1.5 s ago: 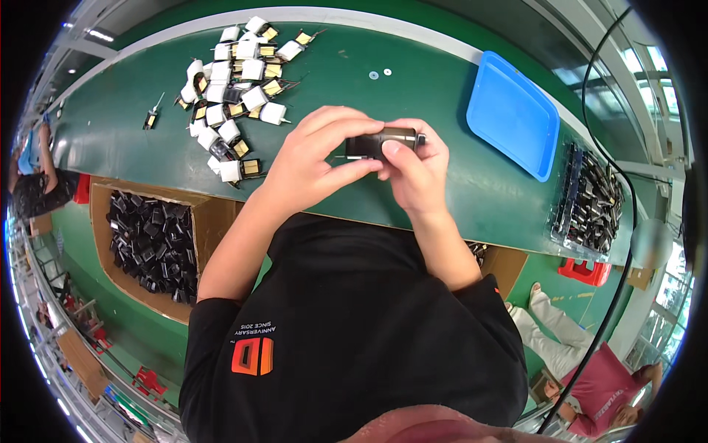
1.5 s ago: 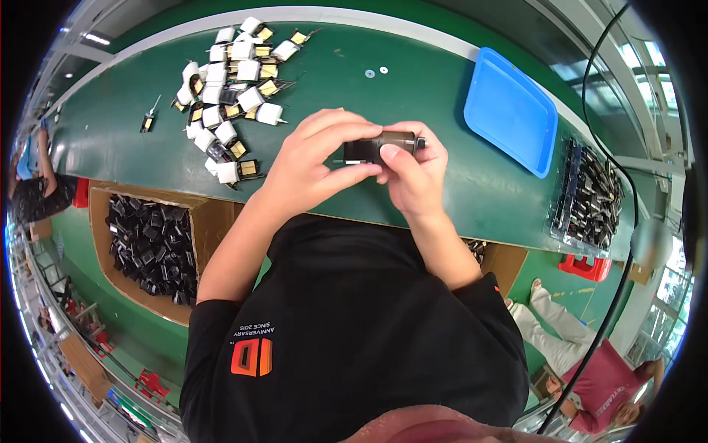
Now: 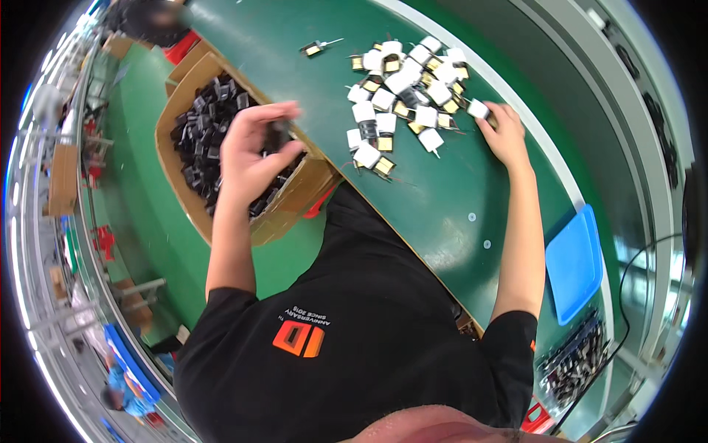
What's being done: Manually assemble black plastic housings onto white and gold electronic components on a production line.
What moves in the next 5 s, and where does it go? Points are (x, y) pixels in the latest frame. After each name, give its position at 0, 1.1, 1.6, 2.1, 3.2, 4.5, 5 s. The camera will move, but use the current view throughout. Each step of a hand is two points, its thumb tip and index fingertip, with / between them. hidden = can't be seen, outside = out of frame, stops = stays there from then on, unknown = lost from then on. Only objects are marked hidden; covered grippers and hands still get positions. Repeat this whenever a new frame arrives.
black plastic housing: (277, 135) (245, 138) (411, 154) (447, 188) (515, 241) (514, 244) (508, 232)
white and gold component: (475, 107) (547, 210) (482, 201) (489, 212) hidden hidden hidden
left hand: (298, 145)/(281, 112) (262, 138)/(250, 129) (411, 182)/(422, 138) (447, 207)/(464, 179) (502, 248)/(534, 224) (512, 260)/(545, 233) (500, 247)/(533, 223)
right hand: (480, 118)/(485, 103) (555, 216)/(549, 196) (467, 210)/(481, 186) (470, 217)/(481, 199) (518, 223)/(512, 201) (509, 227)/(507, 203) (525, 235)/(518, 194)

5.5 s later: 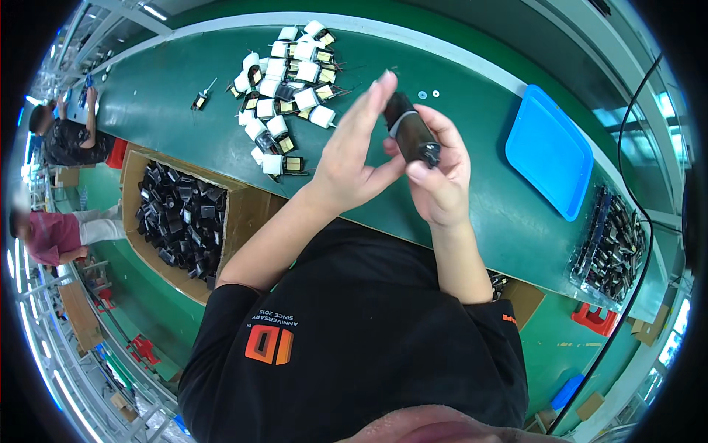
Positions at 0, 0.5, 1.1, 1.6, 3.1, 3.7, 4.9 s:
black plastic housing: (417, 140) (433, 155) (439, 171) (443, 164) (429, 146) (425, 171) (437, 164)
white and gold component: (398, 111) (410, 120) (422, 131) (428, 126) (441, 105) (425, 137) (418, 132)
left hand: (405, 151)/(386, 84) (422, 181)/(408, 81) (426, 188)/(421, 88) (415, 185)/(422, 95) (416, 181)/(421, 136) (424, 203)/(428, 120) (420, 174)/(422, 100)
right hand: (403, 170)/(413, 108) (434, 182)/(425, 111) (429, 204)/(434, 122) (423, 194)/(442, 124) (406, 159)/(446, 111) (412, 196)/(437, 142) (439, 186)/(420, 130)

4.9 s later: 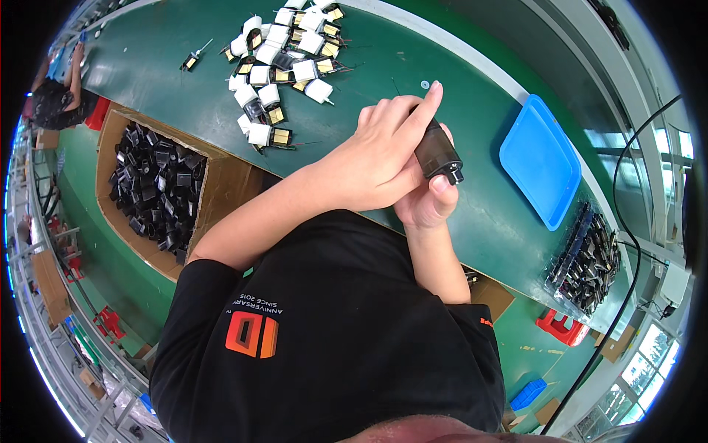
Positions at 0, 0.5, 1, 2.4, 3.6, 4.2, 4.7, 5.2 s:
black plastic housing: (438, 155) (439, 160) (479, 305) hidden hidden hidden hidden hidden
black plastic housing: hidden hidden hidden (207, 114) (360, 137) (372, 153) (401, 163) (447, 176)
white and gold component: hidden hidden hidden (398, 63) (419, 161) (417, 163) (426, 160) hidden
left hand: (418, 163)/(434, 88) (439, 189)/(439, 99) (183, 118)/(174, 93) (178, 126)/(214, 89) (359, 141)/(363, 125) (377, 155)/(364, 142) (402, 201)/(423, 137) (445, 197)/(465, 153)
right hand: (439, 178)/(423, 118) (436, 188)/(431, 131) (476, 319)/(477, 299) (401, 73)/(392, 49) (405, 168)/(415, 148) (401, 174)/(408, 151) (423, 166)/(423, 142) (449, 158)/(434, 131)

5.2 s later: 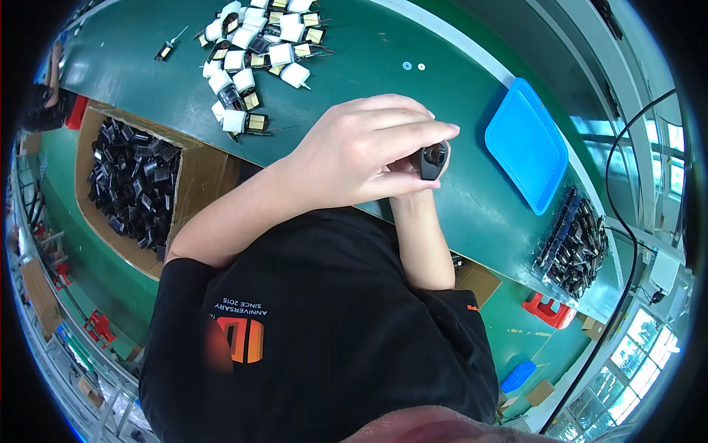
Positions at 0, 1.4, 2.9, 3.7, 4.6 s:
black plastic housing: (433, 158) (424, 151) (422, 144) (440, 123) (419, 143)
left hand: (431, 181)/(451, 134) (424, 175)/(447, 128) (392, 176)/(419, 67) (401, 139)/(436, 98) (384, 154)/(435, 93)
right hand: (434, 140)/(418, 113) (425, 134)/(409, 115) (414, 179)/(415, 96) (466, 130)/(435, 104) (427, 164)/(422, 103)

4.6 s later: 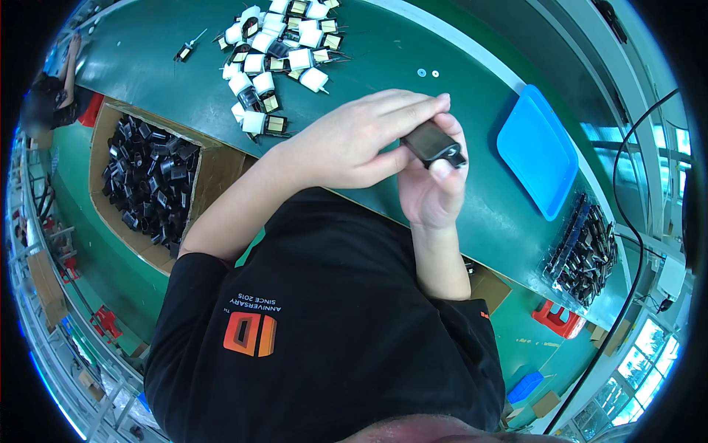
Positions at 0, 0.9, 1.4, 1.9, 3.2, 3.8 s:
black plastic housing: (434, 145) (425, 165) (418, 152) (389, 111) hidden hidden
white and gold component: hidden (427, 121) (451, 123) (433, 121) hidden hidden
white and gold component: (310, 78) (310, 78) (310, 78) (310, 78) (310, 78) (324, 101)
left hand: (400, 155)/(449, 97) (407, 199)/(437, 97) (404, 201)/(431, 101) (384, 109)/(399, 82) (170, 163)/(151, 150) (158, 163)/(147, 158)
right hand: (442, 165)/(437, 107) (408, 200)/(456, 129) (400, 173)/(466, 135) (430, 137)/(460, 97) (415, 243)/(414, 225) (333, 107)/(325, 90)

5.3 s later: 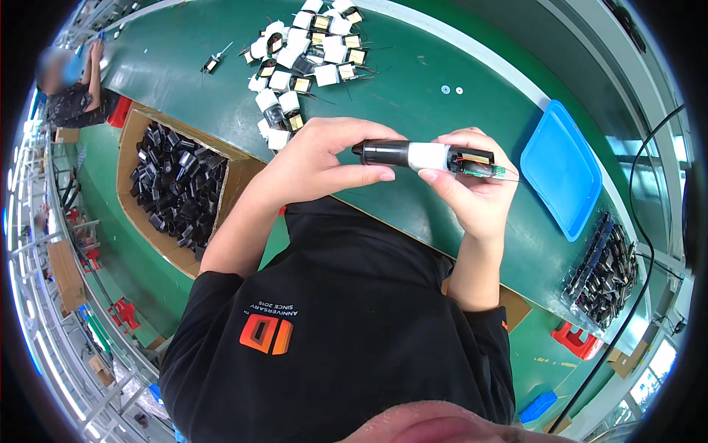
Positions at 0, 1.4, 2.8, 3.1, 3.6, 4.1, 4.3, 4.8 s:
black plastic housing: (383, 153) (460, 174) (468, 189) (403, 151) (425, 166) (466, 180) (462, 176) (489, 164)
white and gold component: (447, 158) hidden hidden (427, 140) (447, 123) (459, 142) (458, 140) (462, 131)
left hand: (386, 180)/(398, 141) (448, 190)/(478, 146) (454, 211)/(485, 164) (415, 180)/(435, 129) (414, 183)/(445, 135) (458, 207)/(466, 105) (456, 201)/(468, 110) (452, 190)/(481, 111)
right hand: (425, 175)/(441, 142) (467, 159)/(454, 134) (483, 168)/(467, 135) (479, 164)/(495, 117) (409, 188)/(449, 121) (447, 211)/(458, 141) (442, 209)/(459, 142) (498, 197)/(472, 132)

